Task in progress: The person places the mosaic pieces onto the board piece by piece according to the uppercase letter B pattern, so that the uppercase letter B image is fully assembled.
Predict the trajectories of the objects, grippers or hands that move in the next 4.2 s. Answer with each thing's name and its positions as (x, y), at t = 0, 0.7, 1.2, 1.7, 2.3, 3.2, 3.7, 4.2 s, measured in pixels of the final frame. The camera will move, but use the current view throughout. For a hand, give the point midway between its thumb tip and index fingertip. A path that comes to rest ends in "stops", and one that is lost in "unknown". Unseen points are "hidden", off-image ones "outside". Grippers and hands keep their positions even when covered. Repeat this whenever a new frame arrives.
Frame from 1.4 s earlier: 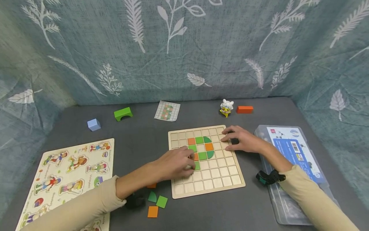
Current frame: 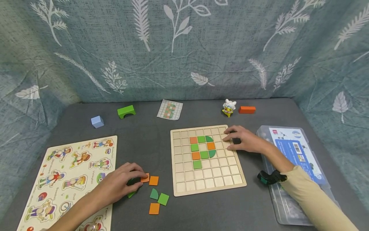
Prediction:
salmon pink square tile: (145, 178) (196, 175) (201, 174) stops
light green square tile: (131, 194) (131, 194) (131, 194) (131, 194) (131, 194) (135, 190) (186, 189) (202, 185)
left hand: (140, 178) (187, 176) (192, 175) (181, 173) (128, 184) (130, 193) (180, 190) (194, 186)

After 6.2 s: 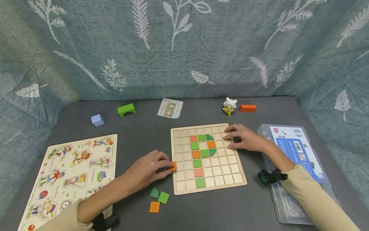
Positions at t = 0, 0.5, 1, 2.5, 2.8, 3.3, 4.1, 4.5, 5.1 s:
orange square tile: (173, 166) (208, 162) stops
orange square tile: (155, 207) (155, 207) (155, 207) (162, 202) (192, 183) (210, 181) stops
left hand: (166, 169) (200, 164) (199, 164) (157, 201) (186, 184) (203, 182) (167, 175) (124, 178) (123, 179)

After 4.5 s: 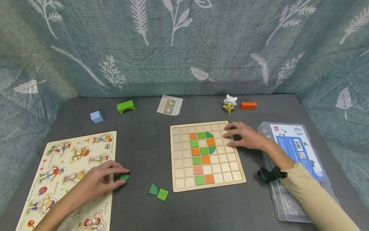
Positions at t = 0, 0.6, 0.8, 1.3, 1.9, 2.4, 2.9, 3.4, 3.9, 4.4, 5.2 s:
dark green quarter-circle tile: (125, 177) (124, 177) (135, 170) (204, 145) (212, 147) (214, 149) (216, 159) stops
dark green quarter-circle tile: (153, 190) (153, 190) (153, 190) (153, 190) (153, 190) (153, 190) (153, 190) (153, 190) (153, 190) (153, 190) (189, 156)
left hand: (123, 175) (122, 176) (134, 168) (198, 145) (207, 145) (207, 148) (208, 159) (208, 158) (165, 173) (151, 185) (184, 157)

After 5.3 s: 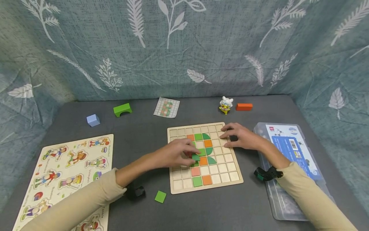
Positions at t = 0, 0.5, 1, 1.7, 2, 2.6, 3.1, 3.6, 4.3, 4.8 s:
dark green quarter-circle tile: (195, 157) (212, 162) (214, 160) (215, 160) (217, 163) (216, 175) (217, 178) stops
left hand: (190, 158) (205, 162) (207, 161) (207, 160) (212, 164) (211, 176) (210, 179) (206, 178) (155, 191) (157, 195)

